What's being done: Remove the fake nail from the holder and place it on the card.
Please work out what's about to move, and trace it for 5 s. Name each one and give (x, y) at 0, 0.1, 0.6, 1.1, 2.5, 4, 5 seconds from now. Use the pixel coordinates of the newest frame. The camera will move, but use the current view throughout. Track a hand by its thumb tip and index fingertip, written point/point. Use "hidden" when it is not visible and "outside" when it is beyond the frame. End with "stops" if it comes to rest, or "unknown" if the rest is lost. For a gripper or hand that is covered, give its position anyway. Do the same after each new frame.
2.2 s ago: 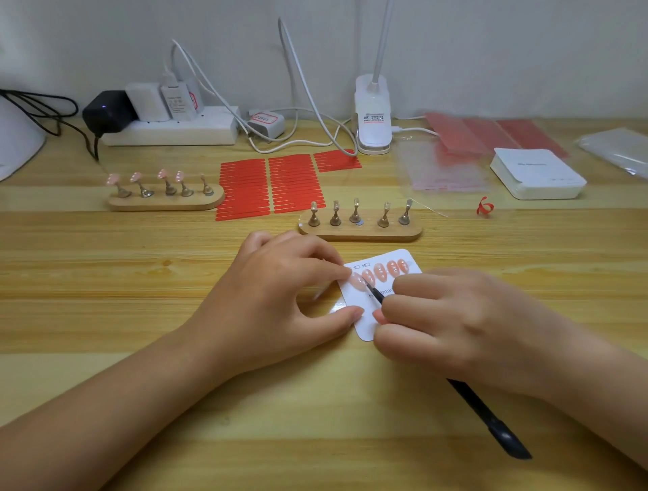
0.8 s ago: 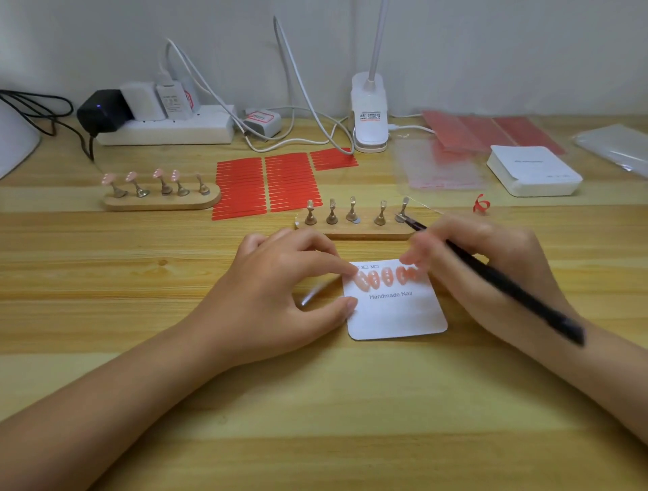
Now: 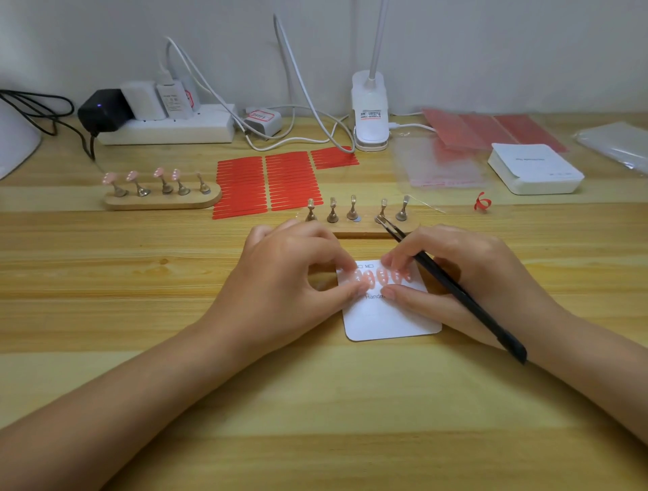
black tweezers: (455, 290) (455, 289) (452, 293) (451, 293) (522, 246) (370, 158) (385, 150)
left hand: (373, 281)/(363, 274) (373, 281)/(365, 274) (375, 287)/(362, 281) (368, 278)/(358, 284) (268, 165)/(300, 146) (313, 171)/(314, 158) (314, 172)/(313, 160)
right hand: (385, 291)/(389, 273) (385, 292)/(388, 273) (382, 290)/(386, 276) (380, 289)/(383, 275) (453, 181)/(447, 188) (328, 168)/(334, 164) (342, 152)/(353, 157)

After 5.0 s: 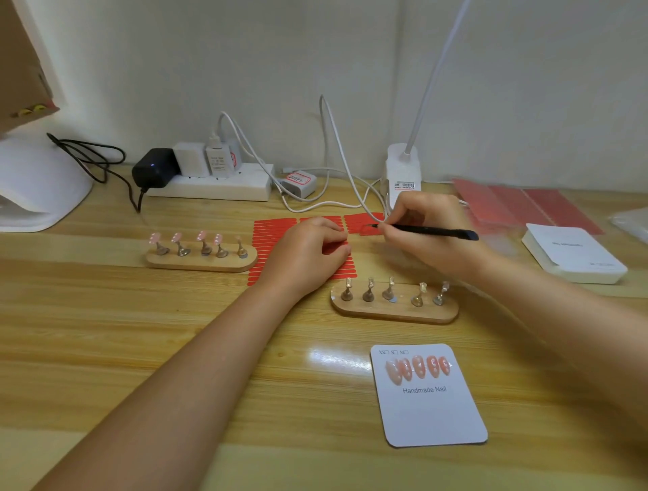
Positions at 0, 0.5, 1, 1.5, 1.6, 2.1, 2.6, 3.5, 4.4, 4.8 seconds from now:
black tweezers: (423, 231) (501, 222) (593, 230) outside outside (640, 439) (606, 457) (635, 436) (633, 441) (640, 445)
red adhesive tape strip: (361, 233) (402, 218) (468, 218) (496, 286) (490, 300) (485, 338) (480, 311) (431, 336) (430, 340) (442, 351)
left hand: (348, 241)/(347, 228) (349, 241)/(349, 226) (351, 229)/(350, 225) (461, 282)/(457, 293) (474, 295)/(472, 311) (471, 316)/(474, 330) (452, 328)/(458, 333) (401, 344)/(404, 361) (403, 348)/(404, 358) (407, 352)/(408, 363)
right hand: (379, 227)/(390, 234) (442, 209)/(456, 214) (512, 205)/(537, 212) (578, 293)/(596, 302) (565, 312)/(581, 322) (512, 360)/(542, 386) (482, 376)/(499, 384) (509, 366)/(535, 373) (495, 364)/(532, 378) (501, 364)/(533, 371)

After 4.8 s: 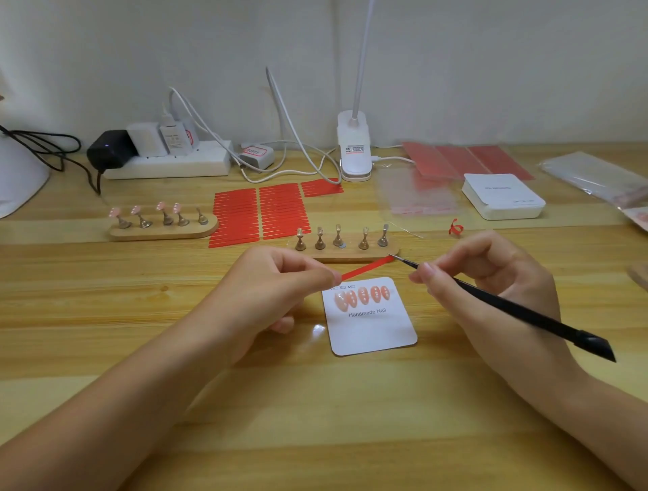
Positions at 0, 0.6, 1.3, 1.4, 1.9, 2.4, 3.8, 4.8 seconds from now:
black tweezers: (504, 305) (536, 331) (532, 363) (531, 364) (524, 371) (520, 368) (499, 398) (492, 400)
red adhesive tape strip: (368, 267) (378, 293) (380, 323) (380, 323) (380, 326) (380, 326) (377, 327) (375, 328)
left hand: (344, 277)/(345, 285) (354, 290)/(351, 307) (351, 316)/(349, 331) (353, 315)/(350, 331) (350, 321)/(344, 337) (354, 328)/(350, 341) (357, 346)/(356, 349) (356, 342)/(344, 349)
right hand: (408, 265)/(434, 268) (433, 298)/(452, 297) (430, 331)/(444, 334) (431, 333)/(446, 339) (430, 335)/(439, 338) (426, 332)/(433, 338) (432, 335)/(441, 352) (404, 336)/(396, 341)

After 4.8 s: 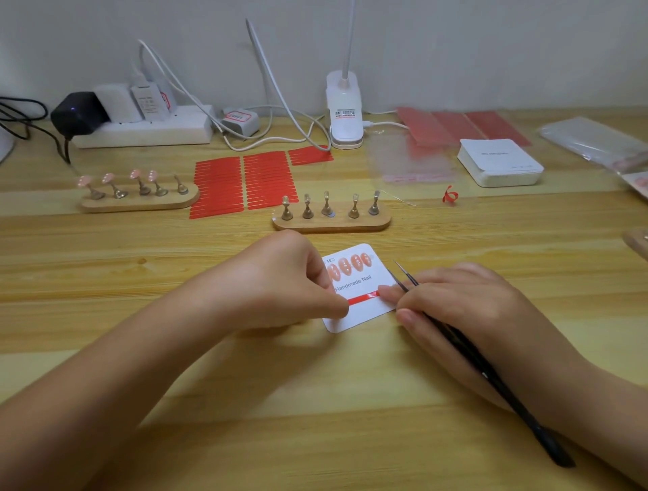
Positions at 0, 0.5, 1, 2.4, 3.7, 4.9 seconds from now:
black tweezers: (484, 366) (482, 368) (476, 376) (510, 340) (403, 273) (406, 273)
left hand: (344, 312)/(332, 319) (335, 310)/(307, 319) (375, 316)/(380, 293) (342, 284)/(334, 252) (351, 291)/(351, 254) (352, 294)/(348, 253)
right hand: (394, 304)/(387, 310) (399, 311)/(386, 308) (402, 316)/(398, 310) (410, 293)/(405, 287) (344, 265)/(348, 255) (339, 274)/(350, 255)

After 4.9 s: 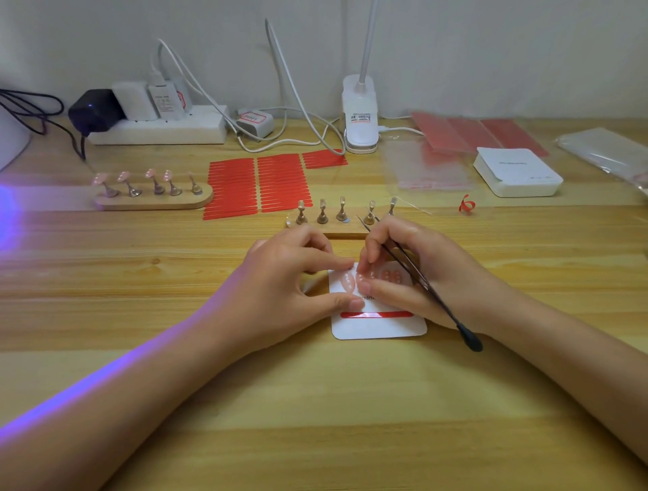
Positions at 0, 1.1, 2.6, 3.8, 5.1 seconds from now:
white nail display card: (377, 300) (378, 300) (380, 300) (380, 300) (366, 246)
black tweezers: (424, 284) (419, 281) (415, 290) (415, 299) (473, 265)
red adhesive tape strip: (377, 315) (380, 313) (381, 314) (381, 314) (371, 265)
large pink fake nail: (348, 281) hidden hidden hidden (335, 233)
left hand: (369, 304)/(364, 261) (373, 309)/(354, 261) (366, 303)/(342, 302) (362, 301)/(336, 301) (358, 274)/(327, 286)
right hand: (355, 282)/(367, 264) (351, 276)/(360, 263) (349, 286)/(361, 272) (348, 280)/(364, 277) (390, 245)/(435, 231)

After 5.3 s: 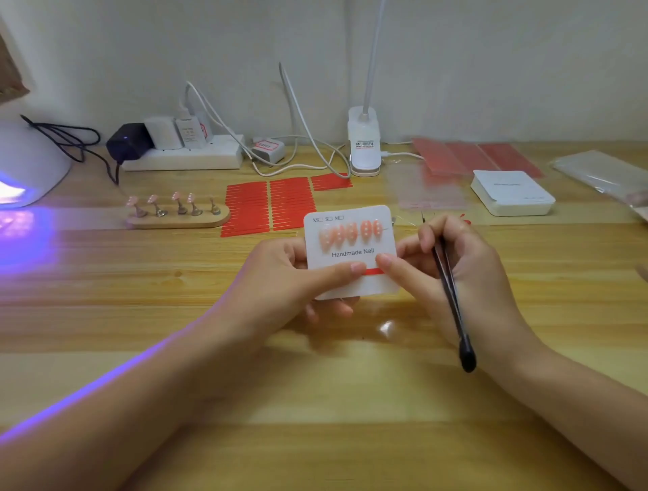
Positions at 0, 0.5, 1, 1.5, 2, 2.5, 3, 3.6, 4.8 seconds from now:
white nail display card: (351, 252) (355, 250) (358, 259) (359, 261) (360, 259) (355, 257) (358, 257) (353, 253) (354, 267)
black tweezers: (450, 290) (488, 265) (440, 302) (438, 314) (444, 305) (442, 306) (437, 311) (442, 313) (569, 221)
red adhesive tape strip: (371, 271) (361, 265) (353, 274) (356, 276) (356, 274) (355, 272) (356, 272) (354, 266) (476, 183)
large pink fake nail: (326, 237) (328, 238) (339, 242) (341, 244) (342, 242) (338, 240) (339, 241) (333, 238) (334, 250)
left hand: (370, 270)/(365, 270) (335, 274)/(365, 257) (335, 263)/(363, 259) (333, 265)/(363, 260) (334, 263)/(366, 254) (334, 268)/(365, 254) (333, 271)/(368, 256) (330, 267)/(360, 247) (321, 268)/(354, 253)
right hand: (376, 258)/(422, 252) (448, 196)/(444, 220) (351, 286)/(356, 274) (360, 286)/(372, 290) (365, 277)/(385, 282) (362, 275)/(388, 283) (359, 276)/(378, 288) (370, 269)/(385, 283) (505, 172)/(529, 183)

